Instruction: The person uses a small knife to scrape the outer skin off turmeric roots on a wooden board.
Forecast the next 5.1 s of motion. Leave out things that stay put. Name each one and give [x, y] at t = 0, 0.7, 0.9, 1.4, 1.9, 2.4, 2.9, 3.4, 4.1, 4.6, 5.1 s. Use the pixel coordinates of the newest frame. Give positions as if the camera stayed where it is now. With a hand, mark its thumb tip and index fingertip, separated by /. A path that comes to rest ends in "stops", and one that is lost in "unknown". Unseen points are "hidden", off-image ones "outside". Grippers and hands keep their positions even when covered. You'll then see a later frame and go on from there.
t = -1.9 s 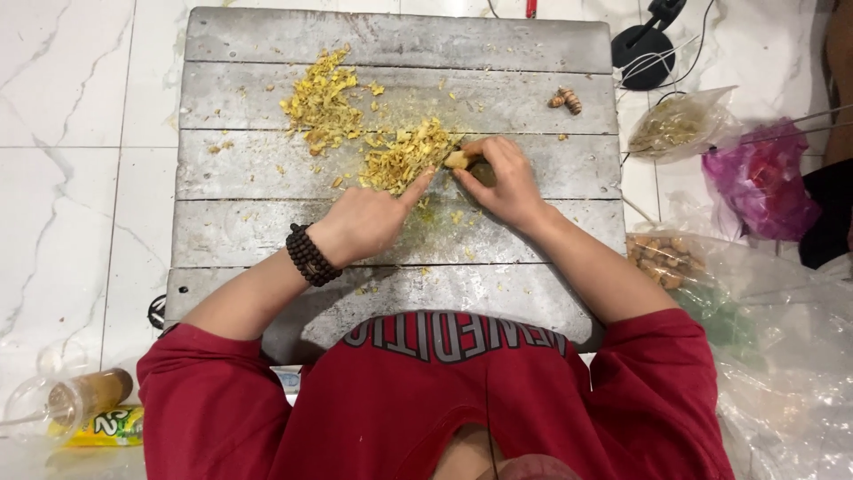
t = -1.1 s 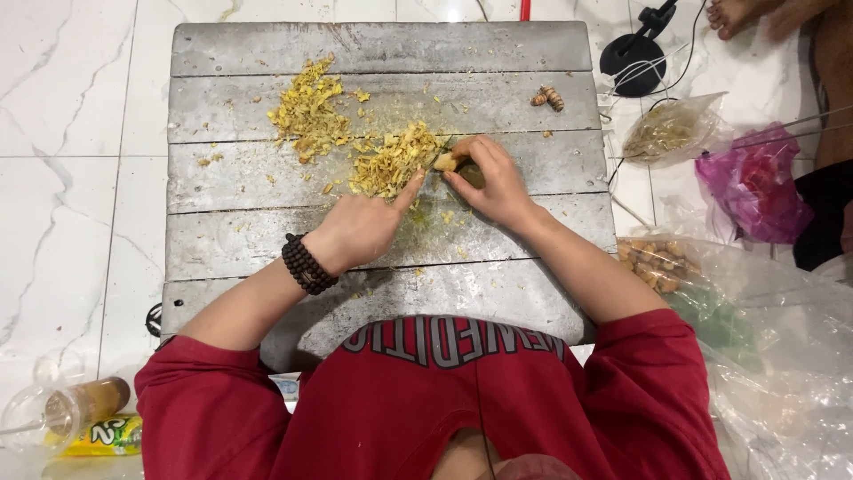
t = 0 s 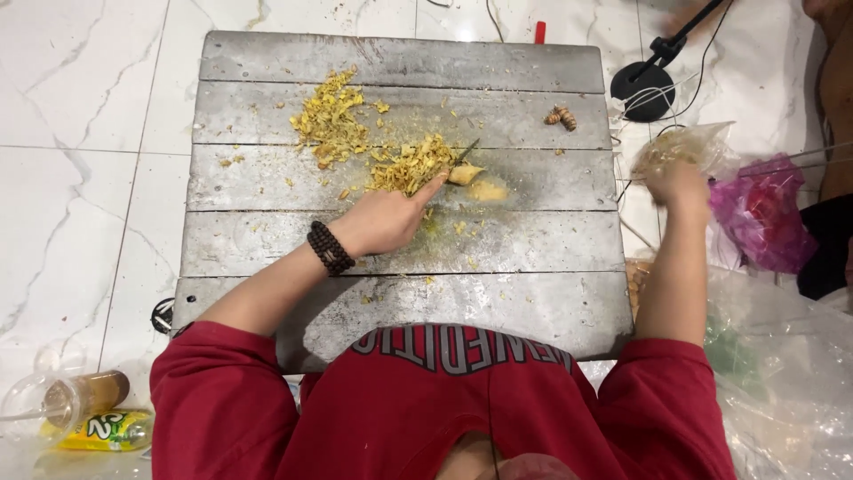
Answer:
left hand: [422, 207]/[441, 171] [405, 209]/[431, 178] [405, 207]/[429, 179] [406, 208]/[429, 180] [401, 210]/[427, 167] [408, 219]/[436, 180] [407, 225]/[441, 191] [403, 232]/[441, 188] [399, 224]/[438, 180] [414, 221]/[450, 182] [409, 226]/[438, 181]
right hand: [647, 177]/[657, 184] [639, 225]/[655, 236] [637, 224]/[650, 235] [621, 205]/[627, 212] [517, 160]/[520, 131] [461, 183]/[466, 166] [463, 181]/[472, 169] [461, 179]/[470, 168] [458, 181]/[468, 168] [460, 182]/[470, 171] [461, 182]/[466, 176]

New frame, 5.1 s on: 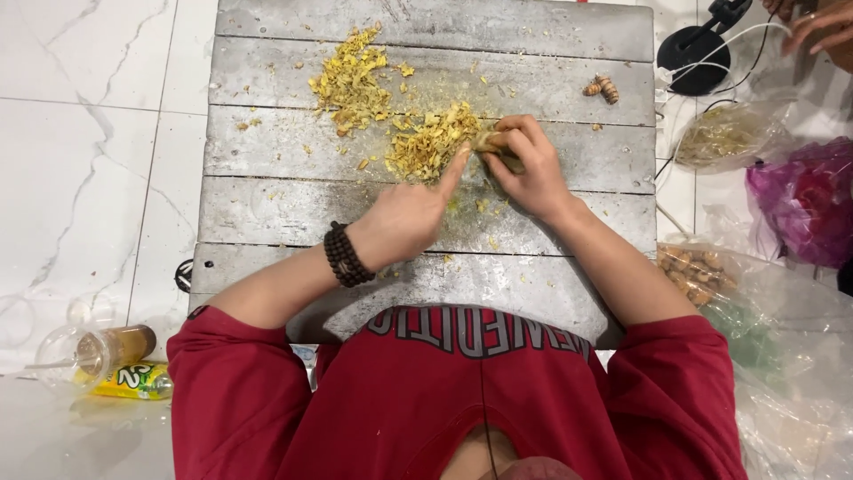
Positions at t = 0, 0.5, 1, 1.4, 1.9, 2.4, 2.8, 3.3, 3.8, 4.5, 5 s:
small knife with yellow handle: [468, 147] [468, 160] [469, 156] [465, 154] [462, 153] [457, 151] [453, 126] [461, 155] [471, 153] [457, 160] [465, 156]
left hand: [426, 196]/[460, 149] [432, 208]/[463, 163] [433, 208]/[463, 163] [431, 202]/[462, 158] [427, 201]/[459, 154] [419, 199]/[449, 147] [430, 161]/[442, 131] [435, 189]/[437, 177] [439, 193]/[466, 148] [426, 204]/[453, 167] [433, 200]/[461, 159]

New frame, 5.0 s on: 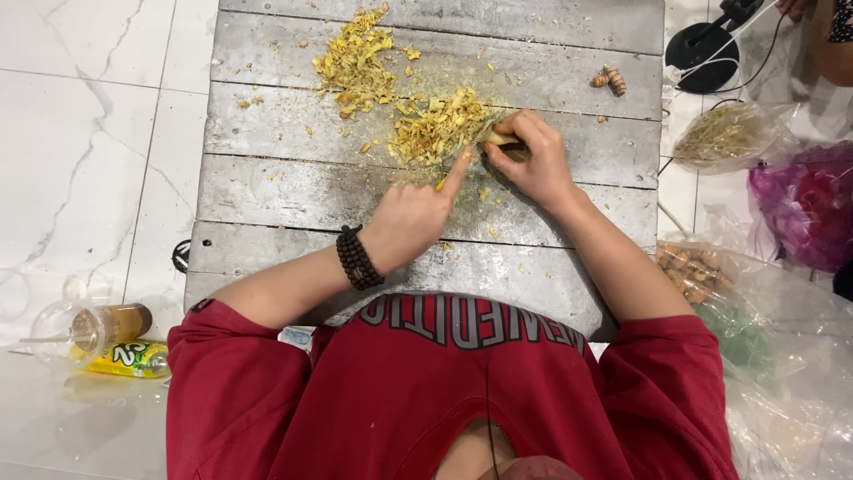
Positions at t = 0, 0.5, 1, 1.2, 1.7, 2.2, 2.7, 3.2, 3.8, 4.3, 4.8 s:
small knife with yellow handle: [471, 147] [473, 152] [477, 153] [474, 138] [473, 145] [483, 135] [480, 136] [472, 144] [471, 135] [471, 139] [473, 144]
right hand: [488, 144]/[497, 135] [490, 145]/[499, 137] [489, 145]/[497, 138] [489, 145]/[496, 137] [493, 145]/[499, 138] [489, 148]/[498, 138] [492, 144]/[500, 134] [493, 141]/[502, 130] [494, 142]/[501, 127] [494, 144]/[504, 129] [505, 133]/[517, 121]

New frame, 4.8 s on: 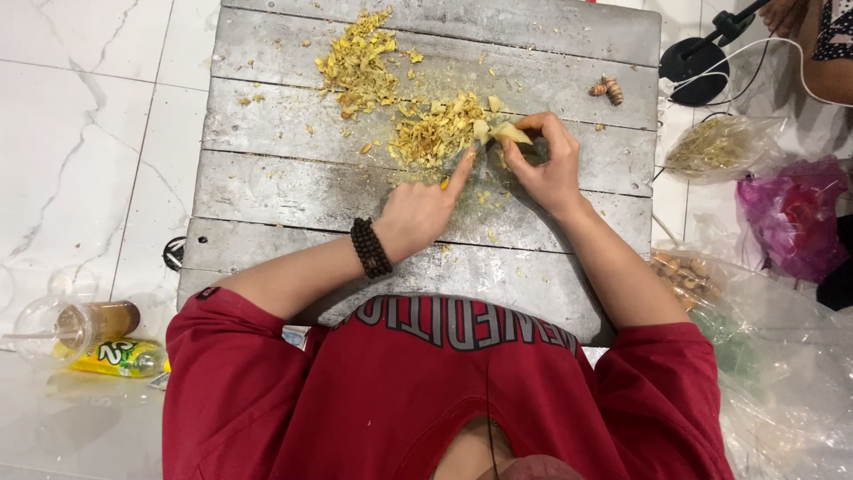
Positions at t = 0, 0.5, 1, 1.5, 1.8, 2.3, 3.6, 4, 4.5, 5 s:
pale yellow peeled root piece: [510, 133] [505, 142] [508, 145] [507, 147] [502, 145] [502, 142] [496, 151] [501, 151] [495, 152] [493, 155]
right hand: [503, 139]/[514, 128] [495, 149]/[503, 137] [499, 150]/[509, 142] [497, 152]/[508, 145] [493, 153]/[504, 146] [496, 149]/[507, 139] [489, 155]/[499, 149] stops

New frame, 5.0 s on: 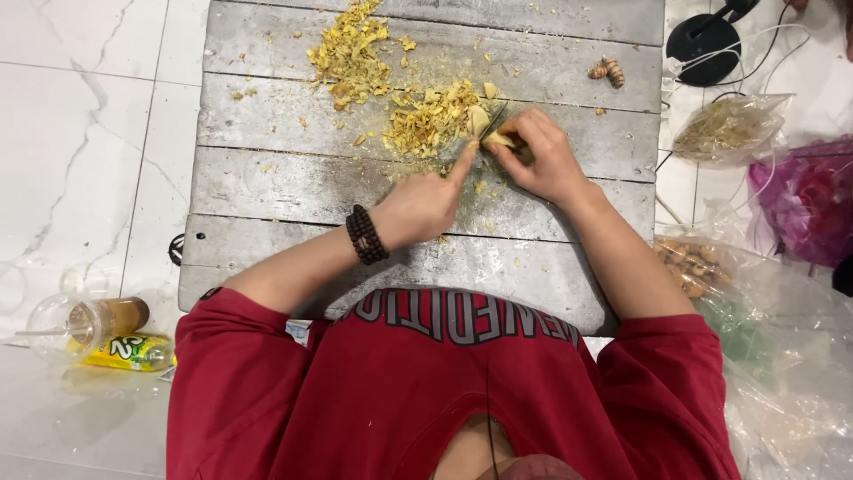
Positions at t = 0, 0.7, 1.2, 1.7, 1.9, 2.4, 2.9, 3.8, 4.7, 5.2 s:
small knife with yellow handle: [476, 140] [480, 147] [484, 148] [485, 146] [489, 135] [479, 142] [452, 126] [209, 53] [498, 154] [511, 172]
pale yellow peeled root piece: [498, 139] [499, 141] [503, 139] [500, 141] [498, 142] [494, 138] [496, 132] [508, 139] [520, 156] [510, 150]
grey wooden plank board: [429, 136] [429, 136] [429, 136] [429, 136] [429, 136] [429, 136] [429, 136] [443, 142] [446, 148] [446, 148]
left hand: [446, 188]/[467, 142] [441, 190]/[477, 146] [440, 197]/[482, 150] [440, 189]/[483, 145] [441, 184]/[482, 139] [436, 189]/[474, 148] [426, 168]/[439, 117] [218, 96]/[201, 68] [467, 171]/[485, 126] [477, 185]/[499, 141]
right hand: [493, 143]/[500, 131] [496, 146]/[504, 141] [497, 144]/[505, 141] [501, 140]/[506, 139] [497, 146]/[502, 144] [502, 142]/[507, 139] [507, 133]/[509, 125] [635, 108]/[655, 85] [513, 160]/[516, 145] [522, 161]/[505, 142]

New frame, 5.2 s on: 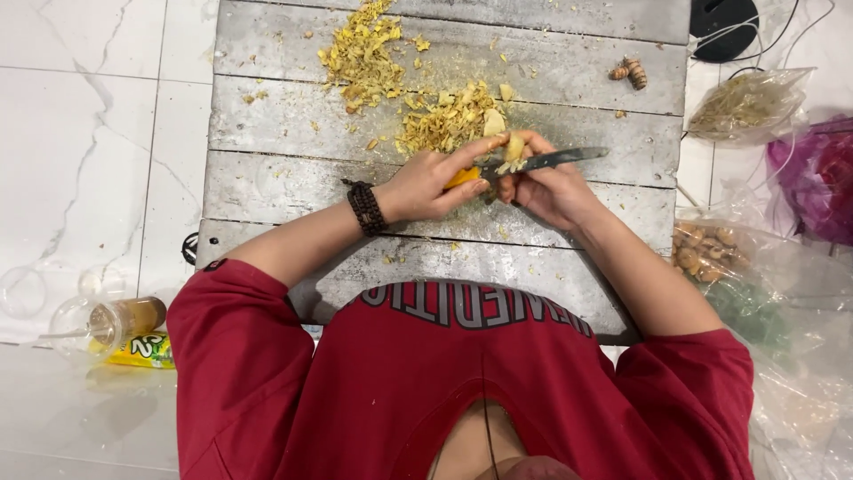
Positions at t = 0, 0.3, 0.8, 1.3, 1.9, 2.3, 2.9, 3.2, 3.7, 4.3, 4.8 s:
small knife with yellow handle: [513, 165] [513, 172] [505, 150] [501, 144] [507, 136] [510, 144] [515, 109] [496, 150] [495, 153] [508, 140] [513, 137]
pale yellow peeled root piece: [514, 147] [508, 146] [513, 139] [528, 145] [522, 135] [519, 135] [519, 135] [523, 138] [526, 132] [518, 143] [521, 142]
left hand: [480, 179]/[500, 135] [484, 181]/[501, 127] [478, 165]/[493, 120] [466, 183]/[492, 142] [468, 175]/[497, 134] [466, 180]/[501, 144] [470, 153]/[503, 105] [464, 175]/[486, 143] [465, 181]/[479, 152] [464, 185]/[496, 143] [474, 185]/[503, 143]
right hand: [524, 155]/[508, 137] [524, 148]/[503, 153] [532, 146]/[513, 124] [533, 143]/[527, 131] [533, 129]/[533, 128] [531, 130]/[535, 131] [532, 131]/[536, 131] [528, 140]/[527, 135] [525, 137]/[530, 124] [518, 142]/[523, 136] [520, 141]/[528, 138]

